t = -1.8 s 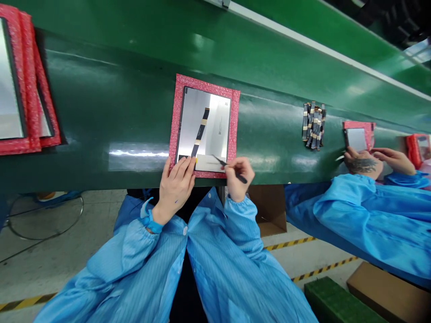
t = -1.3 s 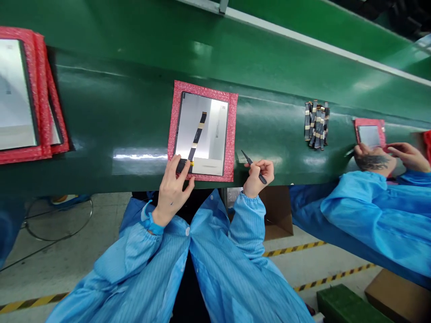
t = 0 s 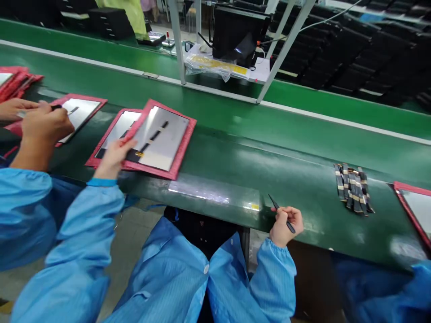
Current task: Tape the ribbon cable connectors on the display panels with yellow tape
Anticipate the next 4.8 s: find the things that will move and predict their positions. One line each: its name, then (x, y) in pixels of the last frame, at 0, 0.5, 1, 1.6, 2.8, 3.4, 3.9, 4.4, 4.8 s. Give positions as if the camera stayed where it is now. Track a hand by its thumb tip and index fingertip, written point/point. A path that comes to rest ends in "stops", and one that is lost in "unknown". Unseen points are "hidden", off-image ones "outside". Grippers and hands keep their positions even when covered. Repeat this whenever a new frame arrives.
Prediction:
black tweezers: (282, 214) (278, 218) (271, 228) (272, 226) (338, 290) (361, 313) (325, 271) (229, 190) (237, 194)
display panel on pink bubble wrap: (160, 138) (128, 133) hidden hidden hidden hidden hidden (136, 134) (136, 134)
clear plastic tape liner: (212, 195) (212, 195) (212, 195) (212, 195) (262, 236) (269, 259) (277, 259) hidden hidden
small piece of yellow tape: (254, 206) (254, 206) (254, 206) (254, 209) (308, 244) (331, 261) (299, 233) (208, 178) (216, 180)
left hand: (142, 137)/(136, 145) (139, 135)/(135, 128) (247, 221)/(253, 212) (246, 222)/(254, 214) (264, 261)/(272, 236) (253, 255)/(258, 246) (261, 267)/(275, 270) (237, 195)/(246, 200) (243, 199)/(246, 208)
right hand: (279, 208)/(283, 212) (275, 214)/(280, 216) (267, 225)/(268, 228) (267, 222)/(271, 226) (335, 285)/(349, 299) (360, 309)/outside (325, 268)/(337, 281) (228, 189)/(232, 187) (235, 193)/(238, 192)

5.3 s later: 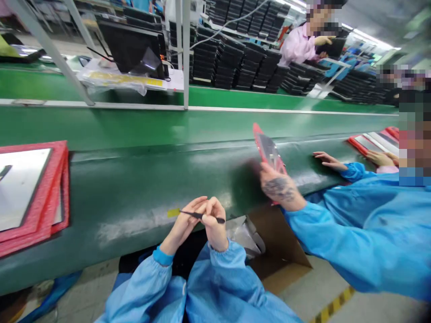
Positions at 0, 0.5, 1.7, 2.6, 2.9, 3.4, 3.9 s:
black tweezers: (203, 216) (236, 241) (215, 218) (200, 218) (200, 218) (200, 218) (237, 200)
display panel on pink bubble wrap: (269, 153) (236, 175) (183, 183) (187, 181) stops
small piece of yellow tape: (173, 213) (202, 226) (190, 209) (179, 209) stops
left hand: (201, 210)/(205, 201) (221, 187)/(218, 175) (183, 218)/(184, 219) (172, 220)/(173, 222) (172, 221)/(175, 219) (178, 224)/(180, 205) (180, 229)/(175, 207)
right hand: (200, 216)/(208, 215) (234, 240)/(239, 243) (211, 215)/(216, 216) (196, 216)/(200, 216) (196, 216)/(200, 217) (197, 217)/(199, 218) (235, 197)/(239, 199)

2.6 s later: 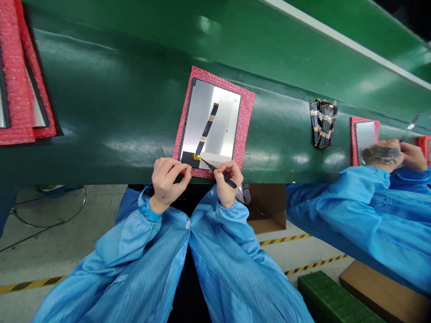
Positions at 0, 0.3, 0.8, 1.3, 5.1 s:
black tweezers: (220, 174) (219, 175) (219, 174) (265, 167) (261, 177)
left hand: (187, 167)/(189, 170) (187, 168)/(192, 167) (193, 172)/(201, 154) (195, 177)/(194, 155) outside
right hand: (215, 170)/(219, 172) (215, 171)/(219, 173) (216, 172)/(218, 174) (264, 164)/(269, 167) (264, 174)/(261, 169)

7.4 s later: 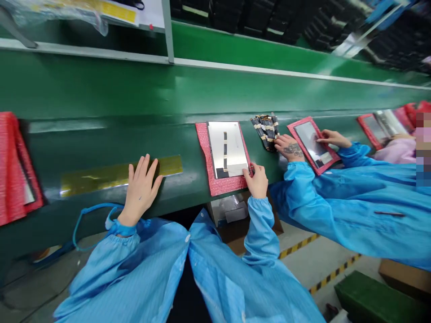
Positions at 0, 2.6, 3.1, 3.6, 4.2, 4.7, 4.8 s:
display panel on pink bubble wrap: (227, 151) hidden hidden (64, 194) (122, 172) (122, 167) (122, 167)
long strip of yellow tape pieces: (121, 176) (171, 178) (165, 178) (197, 183) (206, 179) (213, 177) (213, 177)
right hand: (245, 169)/(250, 163) (173, 176)/(180, 164) (173, 215)/(180, 218) (237, 197)/(244, 201) (178, 185)/(175, 170) (202, 192)/(190, 188) (203, 201)/(191, 203)

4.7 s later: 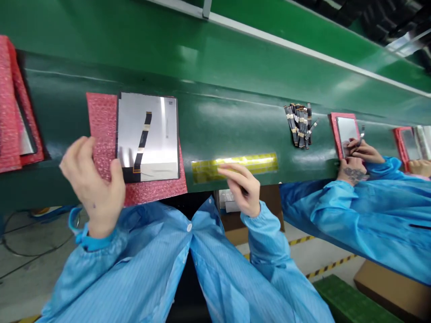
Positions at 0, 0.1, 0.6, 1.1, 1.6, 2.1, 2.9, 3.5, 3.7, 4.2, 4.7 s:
black tweezers: hidden (242, 196) (211, 191) (232, 171) (214, 168) (213, 167) (214, 167) (219, 170) (204, 167) (176, 163) (178, 164)
display panel on pink bubble wrap: (146, 140) (146, 140) (146, 140) (146, 140) (146, 140) (146, 140) (146, 140) (146, 140) (143, 131) (144, 130) (149, 131)
small piece of yellow tape: hidden hidden hidden hidden hidden hidden hidden (189, 169) (172, 167) (149, 166) (151, 166)
left hand: (127, 165)/(103, 140) (158, 183)/(162, 163) (185, 197)/(188, 187) (141, 181)/(145, 174) (195, 190)/(204, 179) (196, 189)/(202, 179) (196, 189)/(202, 179) (146, 182)/(145, 166) (142, 183)/(131, 164) (145, 183)/(138, 167) (145, 183)/(138, 167)
right hand: (227, 180)/(213, 173) (234, 191)/(216, 190) (209, 192)/(203, 191) (227, 171)/(231, 170) (209, 168)/(214, 167) (209, 166)/(215, 166) (209, 166)/(214, 167) (218, 168)/(227, 171) (199, 166)/(209, 167) (170, 163)/(179, 163) (172, 162)/(181, 163)

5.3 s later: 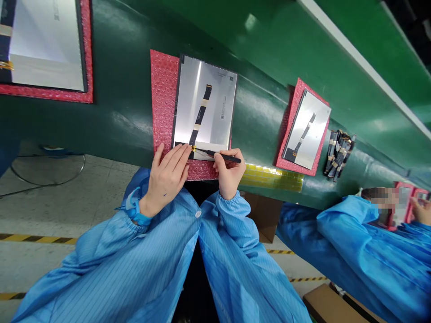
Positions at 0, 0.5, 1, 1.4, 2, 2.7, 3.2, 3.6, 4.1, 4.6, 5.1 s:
black tweezers: (220, 156) (277, 169) (275, 168) (277, 168) (281, 178) (292, 215) (267, 195) (260, 181) (261, 178) (263, 175) (216, 154)
display panel on pink bubble wrap: (203, 110) (203, 110) (202, 118) (173, 94) outside outside (40, 17) stops
display panel on pink bubble wrap: (306, 129) (306, 129) (306, 129) (306, 129) (306, 129) (305, 131) (211, 102) (202, 107) stops
small piece of yellow tape: (193, 148) (191, 148) (190, 148) (148, 130) hidden hidden hidden hidden hidden hidden outside
small piece of yellow tape: hidden hidden hidden hidden hidden hidden hidden hidden hidden (233, 163) (188, 144)
left hand: (187, 167)/(195, 146) (186, 164)/(190, 144) (166, 126)/(161, 130) (135, 99)/(124, 101) outside (301, 129)/(297, 126) (195, 107)/(187, 98) (217, 178)/(233, 168) (222, 187)/(233, 179) (182, 158)/(186, 138) (184, 157)/(180, 150)
right hand: (217, 152)/(222, 156) (275, 163)/(278, 170) (275, 164)/(278, 169) (276, 164)/(278, 168) (281, 175)/(282, 179) (294, 214)/(294, 217) (265, 192)/(266, 194) (256, 179)/(256, 180) (257, 175)/(259, 178) (261, 172)/(267, 177) (212, 150)/(220, 154)

